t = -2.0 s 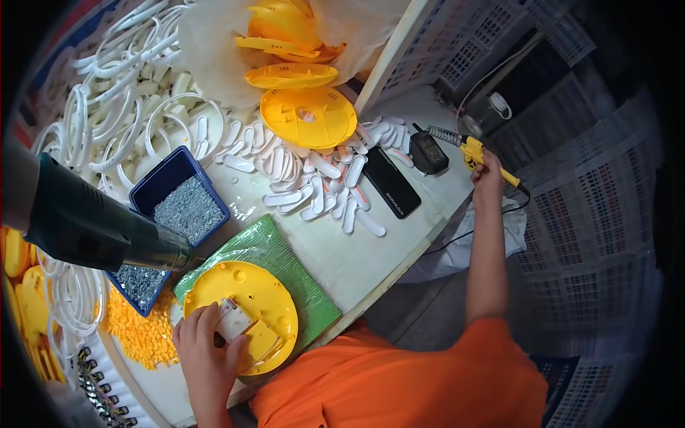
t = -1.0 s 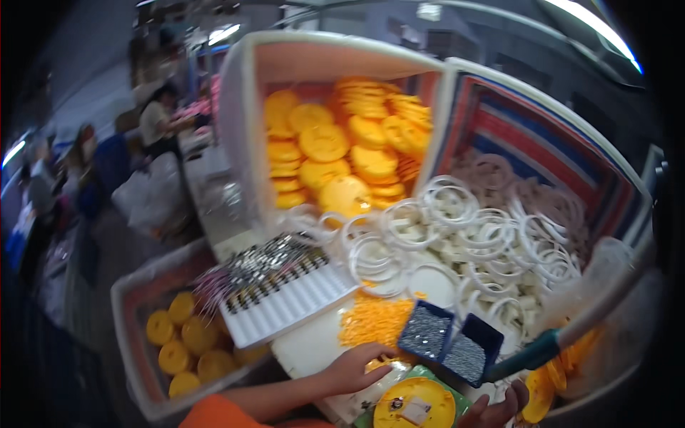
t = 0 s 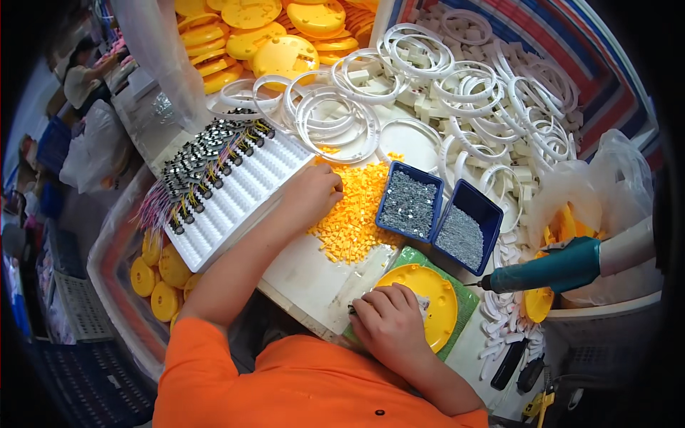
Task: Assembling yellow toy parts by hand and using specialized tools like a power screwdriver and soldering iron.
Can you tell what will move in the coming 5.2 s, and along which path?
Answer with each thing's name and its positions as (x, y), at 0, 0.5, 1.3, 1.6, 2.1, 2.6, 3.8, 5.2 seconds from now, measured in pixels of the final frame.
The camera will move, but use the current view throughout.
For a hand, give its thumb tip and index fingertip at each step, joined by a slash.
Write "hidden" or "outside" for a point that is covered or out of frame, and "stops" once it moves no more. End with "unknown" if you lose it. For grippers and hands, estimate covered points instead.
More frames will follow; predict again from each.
left hand: (338, 195)/(336, 190) (329, 210)/(325, 208) (351, 259)/(351, 252) (370, 277)/(368, 269) (377, 290)/(379, 293) (370, 298)/(370, 297) (363, 288)/(369, 279) (367, 311)/(389, 286)
right hand: (356, 320)/(358, 305) (365, 311)/(367, 292) (387, 280)/(393, 275) (386, 300)/(393, 293) (387, 306)/(391, 298) (383, 310)/(388, 294) (380, 308)/(384, 290) (434, 317)/(431, 295)

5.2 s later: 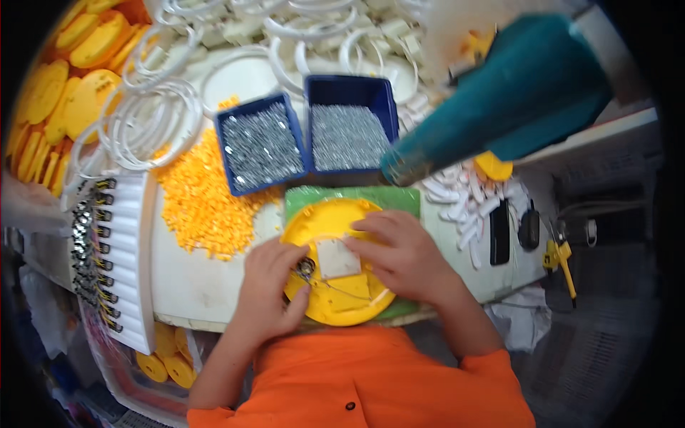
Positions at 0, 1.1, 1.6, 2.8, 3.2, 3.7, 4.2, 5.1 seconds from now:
yellow toy base with battery compartment: (338, 261) (303, 283) (324, 277) (301, 305) stops
yellow round cover with center hole: (493, 165) (493, 165) (493, 165) (540, 227) (454, 324) (403, 345) (334, 360) (287, 302)
white plastic ring: hidden hidden hidden (123, 139) (161, 120) (54, 217) (291, 411) (275, 315)
left hand: (300, 291)/(301, 253) (308, 289)/(309, 254) (307, 293)/(309, 254) (254, 256)/(246, 223) (154, 88)/(152, 71) (83, 63)/(73, 59) (334, 267)/(330, 253) (223, 279)/(272, 233)
right hand: (379, 250)/(357, 231) (416, 202)/(418, 185) (354, 208)/(346, 198) (597, 244)/(587, 229) (531, 281)/(518, 284) (476, 359)/(468, 329) (457, 307)/(405, 254) (361, 257)/(354, 207)

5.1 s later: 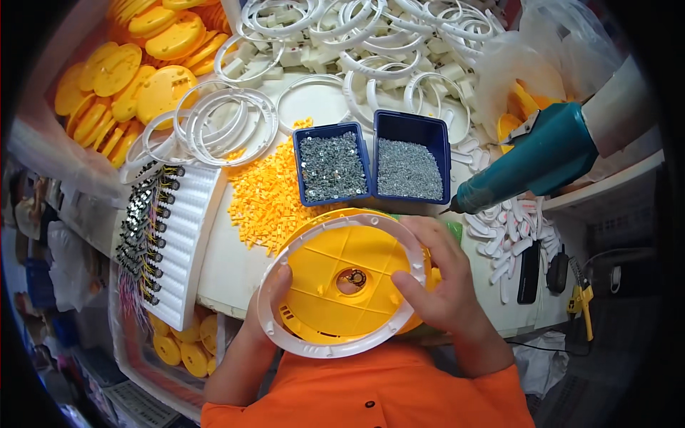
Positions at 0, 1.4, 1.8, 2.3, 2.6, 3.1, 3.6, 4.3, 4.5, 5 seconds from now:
yellow toy base with battery compartment: (351, 280) (351, 280) (351, 280) (351, 280) (351, 280) (351, 280) (328, 300) (381, 279) (394, 281) (404, 274)
yellow round cover with center hole: (351, 278) (372, 273) (363, 255) (361, 280) (386, 291) (404, 294) (379, 279) (389, 283) (399, 291) hidden
white plastic ring: (341, 286) (363, 278) (355, 260) (358, 277) (391, 293) hidden hidden hidden hidden hidden
white oblong label insert: (386, 225) (386, 225) (386, 225) (386, 225) (386, 225) (386, 225) (394, 226) (404, 228) (420, 234) hidden
left hand: (291, 261)/(334, 235) (234, 309)/(290, 248) (261, 261)/(266, 231) (277, 256)/(284, 236) (311, 255)/(324, 242) (323, 265)/(321, 241) (337, 274)/(343, 251) (376, 279)/(358, 248) (375, 290)/(358, 255) (358, 304)/(381, 290)
right hand: (406, 264)/(407, 221) (424, 251)/(424, 222) (419, 286)/(407, 263) (415, 293)/(406, 268) (449, 276)/(425, 248) (418, 318)/(431, 282) (402, 293)/(405, 267) (404, 307)/(405, 286) (477, 274)/(477, 229) (437, 319)/(439, 294)

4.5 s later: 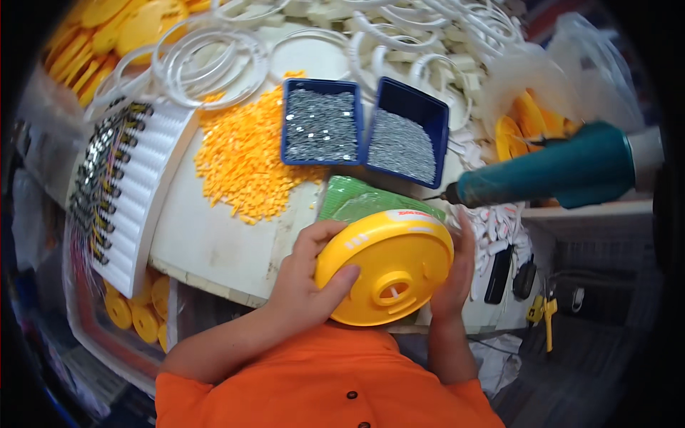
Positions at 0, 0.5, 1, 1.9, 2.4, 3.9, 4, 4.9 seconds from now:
left hand: (356, 268)/(340, 226) (335, 282)/(363, 269) (336, 293)/(356, 287) (394, 143)/(386, 136) (348, 251)/(353, 244) (394, 143)/(390, 135) (394, 146)/(390, 138) (362, 189)/(378, 175)
right hand: (467, 268)/(468, 221) (413, 307)/(422, 282) (433, 185)/(434, 174) (444, 231)/(443, 224) (420, 250)/(423, 245) (429, 221)/(426, 211) (429, 222)/(425, 212) (416, 152)/(416, 145)

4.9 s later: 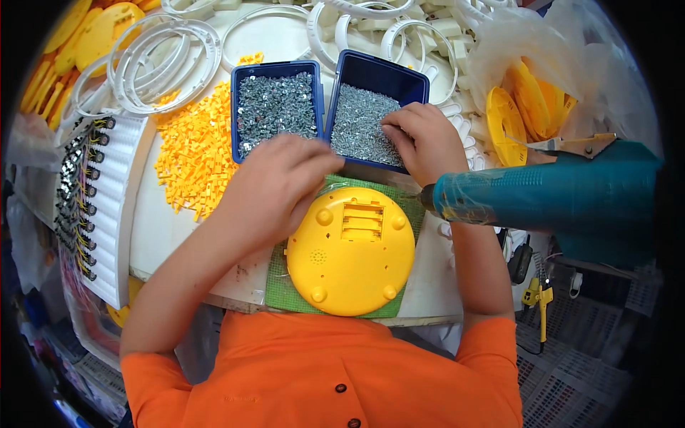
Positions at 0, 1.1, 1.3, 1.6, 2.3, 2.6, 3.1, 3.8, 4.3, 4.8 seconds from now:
teal power screwdriver: (546, 198) (546, 198) (546, 198) (546, 198) (546, 198) (546, 198) (546, 198) (546, 198) (516, 265) (498, 273)
left hand: (322, 182)/(338, 165) (331, 154)/(330, 147) (291, 227)/(289, 221) (289, 240)/(288, 232) (340, 150)/(352, 134) (351, 119)/(353, 112) (324, 193)/(327, 186) (307, 309)/(314, 307) (346, 261)/(354, 240) (396, 227)/(383, 202)
right hand: (387, 133)/(387, 125) (423, 255)/(422, 249) (443, 205)/(442, 197) (390, 122)/(393, 115) (450, 182)/(451, 170) (426, 276)/(430, 269) (374, 309)/(385, 303) (600, 249)/(536, 109) (554, 312)/(475, 205) (502, 303)/(444, 240)

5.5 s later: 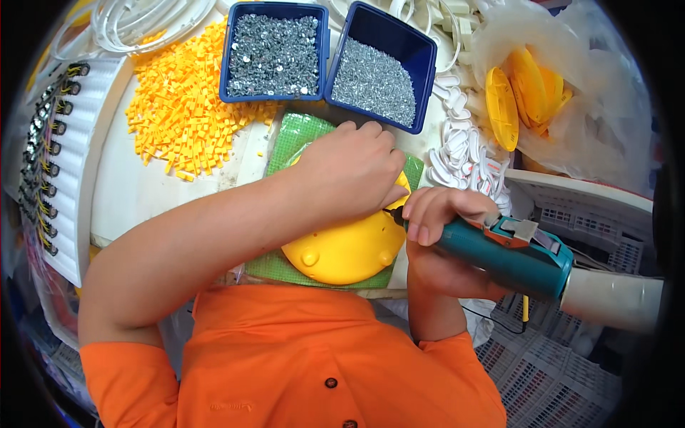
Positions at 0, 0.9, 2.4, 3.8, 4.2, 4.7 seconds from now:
yellow toy base with battery compartment: (345, 221) (347, 227) (342, 224) (334, 215) (329, 209) (339, 200)
teal power screwdriver: (490, 248) (455, 301) (474, 147) (512, 268) (476, 263) (477, 324)
left hand: (393, 193)/(378, 167) (401, 189)/(385, 164) (349, 166)/(344, 120) (397, 216)/(402, 188) (399, 240)/(399, 211) (363, 273)/(382, 237)
right hand: (524, 282)/(460, 192) (417, 301)/(348, 271) (524, 155)/(381, 79) (554, 289)/(516, 210) (516, 291)/(470, 223) (507, 339)/(475, 297)

